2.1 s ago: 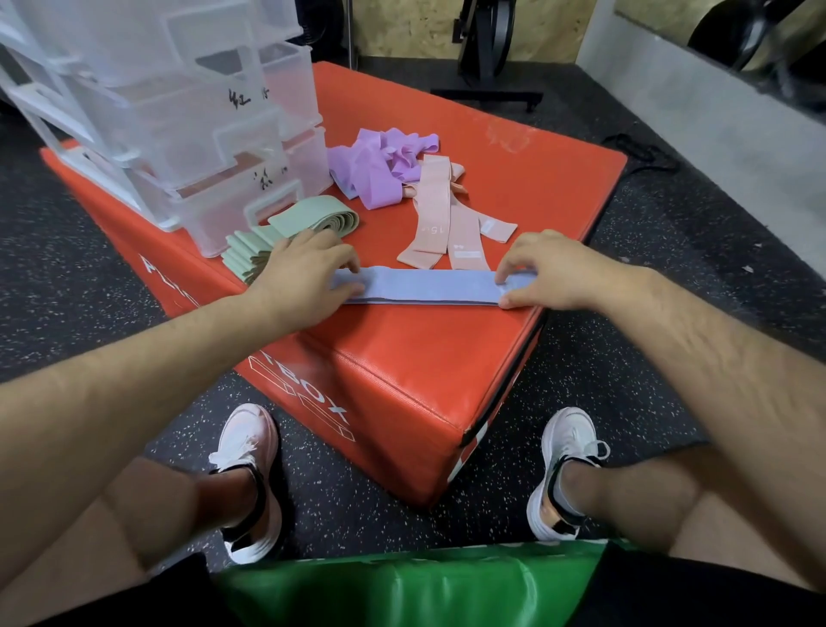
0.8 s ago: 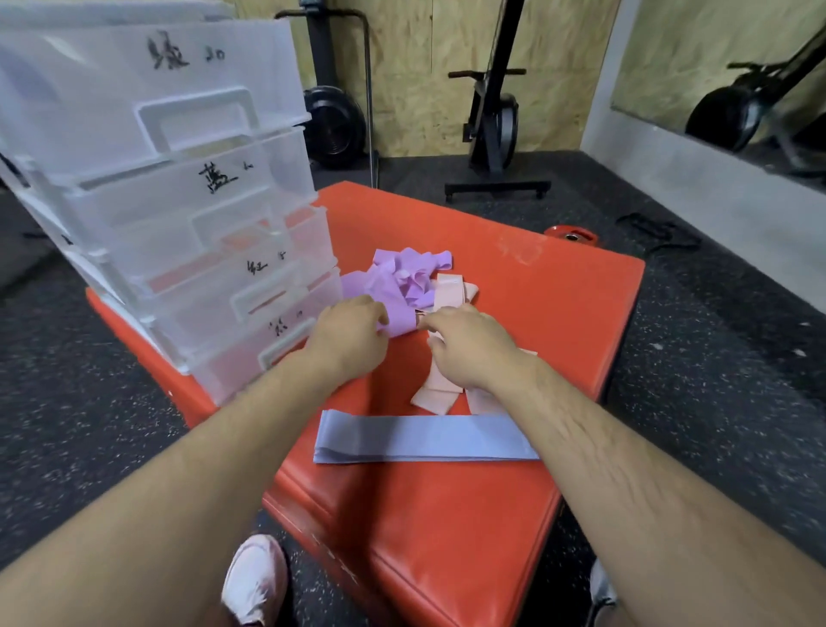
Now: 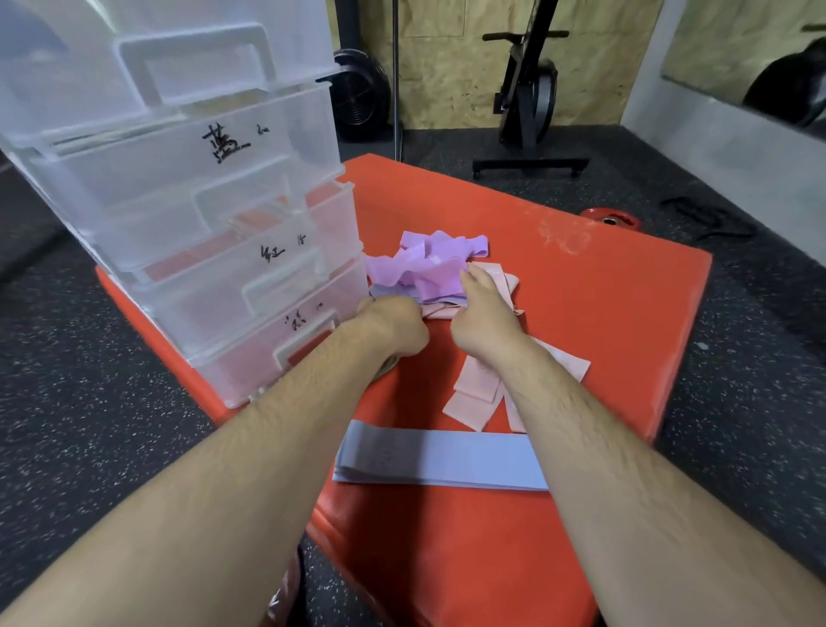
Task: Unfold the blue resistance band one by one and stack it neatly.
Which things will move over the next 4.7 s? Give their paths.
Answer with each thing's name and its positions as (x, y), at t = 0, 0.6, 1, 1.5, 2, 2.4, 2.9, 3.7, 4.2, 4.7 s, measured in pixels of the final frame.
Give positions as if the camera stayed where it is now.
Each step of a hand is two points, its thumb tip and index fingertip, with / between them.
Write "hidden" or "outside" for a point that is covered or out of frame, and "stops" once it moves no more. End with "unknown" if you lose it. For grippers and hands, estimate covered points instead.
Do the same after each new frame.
blue resistance band: (398, 293) (426, 274) (450, 258) (482, 251) (500, 350) (503, 402) (469, 410) (470, 404) (479, 474) (479, 472)
purple resistance band: (419, 271) (418, 276) (444, 267) stops
left hand: (409, 327)/(408, 326) (413, 320)/(414, 320) (413, 235)/(459, 213) (470, 225)/(477, 211) (462, 256)/(456, 232) (467, 286)/(448, 287) (411, 333)/(419, 312) (328, 372)/(336, 355) (351, 443)/(361, 428) (349, 441)/(360, 438)
right hand: (469, 314)/(467, 269) (465, 319)/(453, 276) (457, 271)/(453, 238) (491, 246)/(493, 239) (474, 269)/(474, 277) (470, 319)/(479, 305) (423, 343)/(435, 344) (596, 413)/(605, 399) (607, 467)/(608, 448) (609, 462)/(641, 434)

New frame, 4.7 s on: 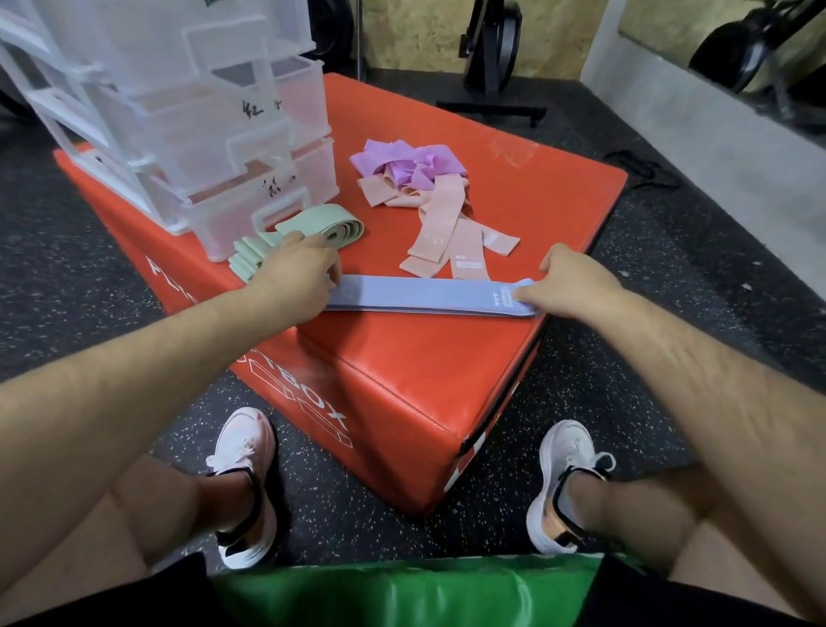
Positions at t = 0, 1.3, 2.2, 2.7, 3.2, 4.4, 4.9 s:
stack of blue resistance bands: (426, 301) (484, 301) (424, 296) (424, 285) (410, 288) (409, 311) (412, 297)
left hand: (322, 282)/(331, 281) (487, 312)/(486, 312) (436, 261)/(432, 260) (412, 272)/(405, 263) (378, 262)/(397, 238) (390, 319)/(411, 271) (392, 308)/(412, 262)
right hand: (523, 293)/(548, 276) (558, 267)/(582, 258) (417, 283)/(435, 245) (454, 314)/(447, 274) (442, 313)/(424, 277) (427, 323)/(430, 294) (429, 309)/(438, 286)

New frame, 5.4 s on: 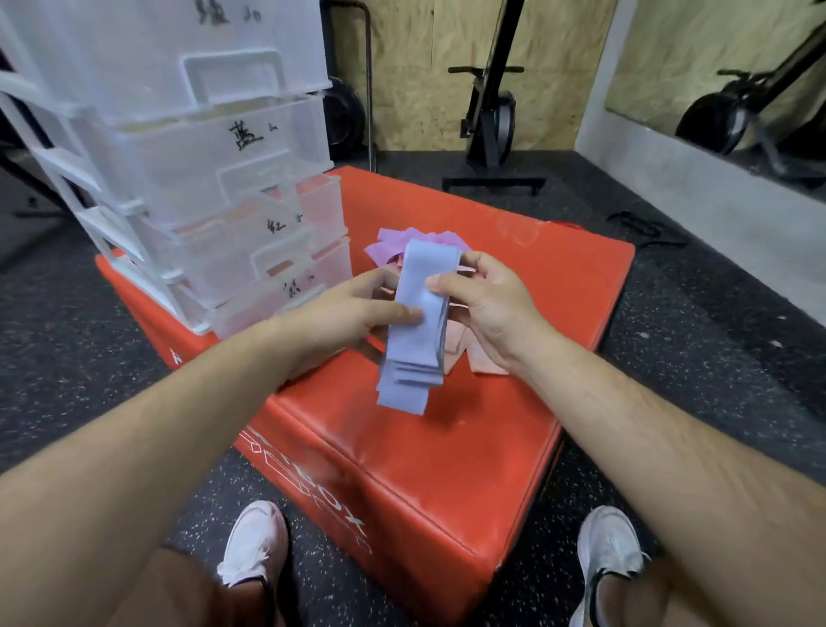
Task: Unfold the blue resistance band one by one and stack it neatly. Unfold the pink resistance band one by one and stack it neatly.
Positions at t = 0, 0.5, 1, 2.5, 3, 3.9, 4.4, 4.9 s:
stack of blue resistance bands: (419, 321) (398, 245) (384, 271) (392, 303) stops
pink resistance band: (484, 356) (484, 356) (484, 356) (484, 356) (489, 326) (477, 322) (461, 373) (456, 396)
left hand: (419, 318)/(414, 302) (400, 249)/(389, 248) (375, 272)/(364, 252) (437, 342)/(445, 311) (473, 359)/(472, 336) (457, 308)/(471, 299) (379, 352)/(387, 345) (357, 394)/(363, 371)
right hand: (432, 286)/(435, 264) (410, 262)/(402, 261) (389, 284)/(394, 286) (465, 343)/(450, 323) (493, 339)/(502, 345) (467, 337)/(471, 327) (507, 382)/(510, 369) (548, 389)/(536, 367)

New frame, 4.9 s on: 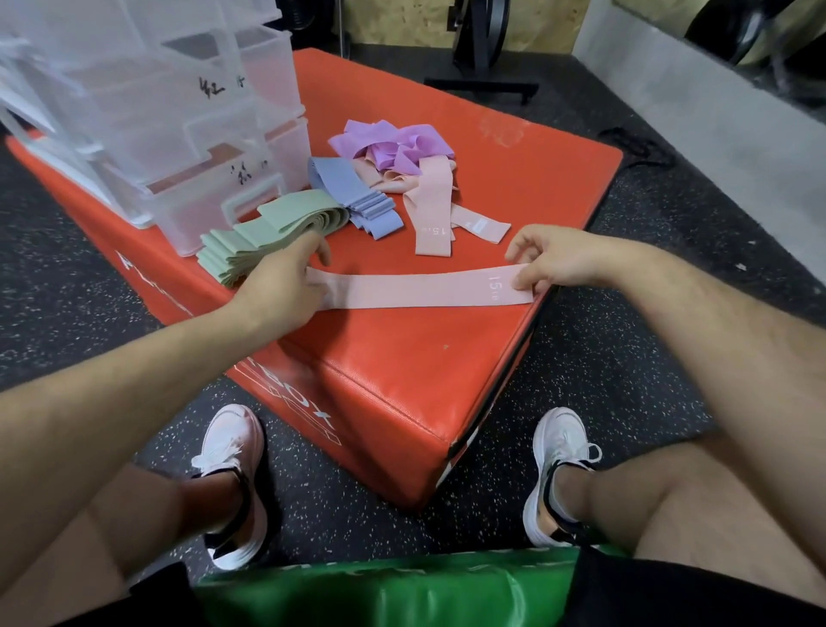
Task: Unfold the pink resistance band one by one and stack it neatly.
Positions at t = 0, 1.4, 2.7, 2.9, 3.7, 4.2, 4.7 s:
pink resistance band: (434, 206) (434, 198) (410, 228) (404, 222) (417, 253) (417, 285) (414, 287)
left hand: (318, 287)/(324, 263) (398, 239)/(397, 244) (380, 206)/(388, 216) (349, 194)/(354, 202) (302, 229)/(306, 232) (306, 259)/(310, 258) (319, 274)/(307, 265)
right hand: (517, 288)/(507, 266) (448, 238)/(448, 247) (417, 238)/(427, 234) (450, 232)/(462, 226) (534, 264)/(525, 244) (527, 278)/(516, 268) (525, 281)/(518, 277)

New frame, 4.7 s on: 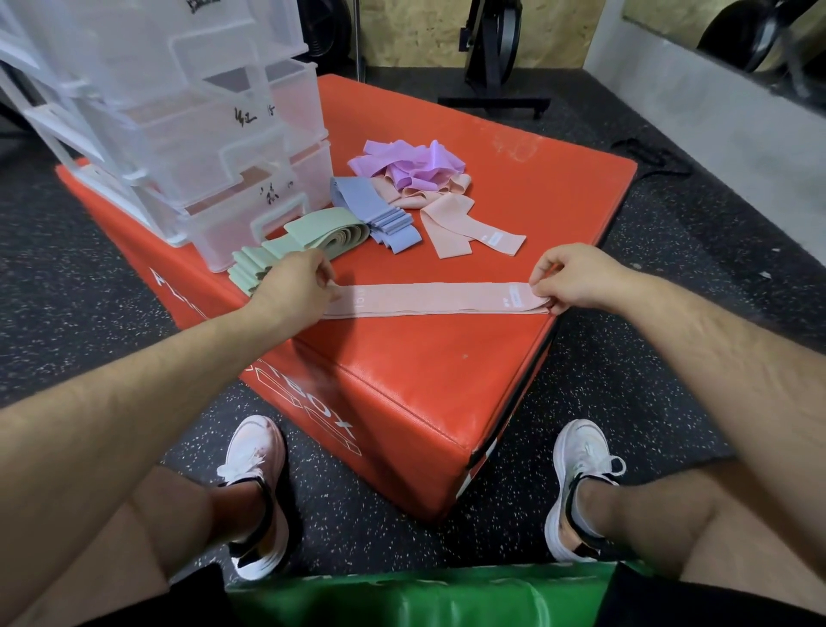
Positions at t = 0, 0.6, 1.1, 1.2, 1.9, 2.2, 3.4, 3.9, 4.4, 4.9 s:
pink resistance band: (462, 222) (462, 222) (459, 214) (460, 216) (463, 226) (437, 245) (427, 239) (443, 265) (436, 295) (429, 297)
left hand: (341, 288)/(330, 280) (366, 266)/(361, 268) (468, 247)/(470, 250) (468, 249)/(472, 254) (467, 218)/(460, 231) (432, 217)/(436, 237) (343, 206)/(344, 220) (346, 246)/(340, 254) (336, 278)/(337, 278) (336, 290)/(332, 293)
right hand: (541, 292)/(534, 288) (513, 265)/(511, 273) (516, 254)/(492, 254) (515, 253)/(497, 246) (485, 206)/(460, 215) (443, 249)/(427, 232) (503, 249)/(513, 248) (539, 259)/(541, 250) (544, 298)/(536, 275) (526, 297)/(526, 295)

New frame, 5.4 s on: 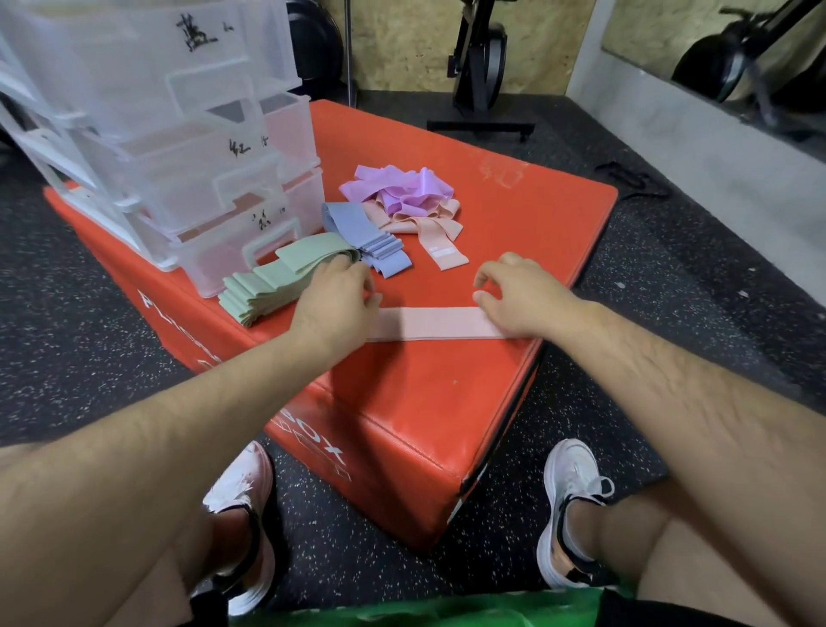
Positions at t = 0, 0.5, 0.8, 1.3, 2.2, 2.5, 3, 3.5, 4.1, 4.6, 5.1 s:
pink resistance band: (435, 240) (430, 220) (441, 238) (451, 255) (397, 283) (406, 287) (409, 281) (422, 315) (424, 325) (416, 323) (416, 323)
left hand: (373, 294)/(367, 290) (437, 270)/(435, 262) (450, 271)/(441, 262) (423, 262)/(452, 247) (351, 261)/(354, 246) (330, 258)/(329, 244) (314, 255)/(315, 242) (315, 292)/(306, 284) (316, 314)/(319, 310) (355, 295)/(348, 294) (396, 242)/(397, 232)
right hand: (475, 295)/(477, 291) (465, 279)/(450, 282) (477, 267)/(462, 267) (479, 265)/(457, 238) (447, 285)/(457, 281) (500, 291)/(496, 293) (500, 279)/(500, 279) (531, 312)/(525, 304) (523, 318)/(514, 319) (481, 290)/(477, 292) (417, 250)/(399, 240)

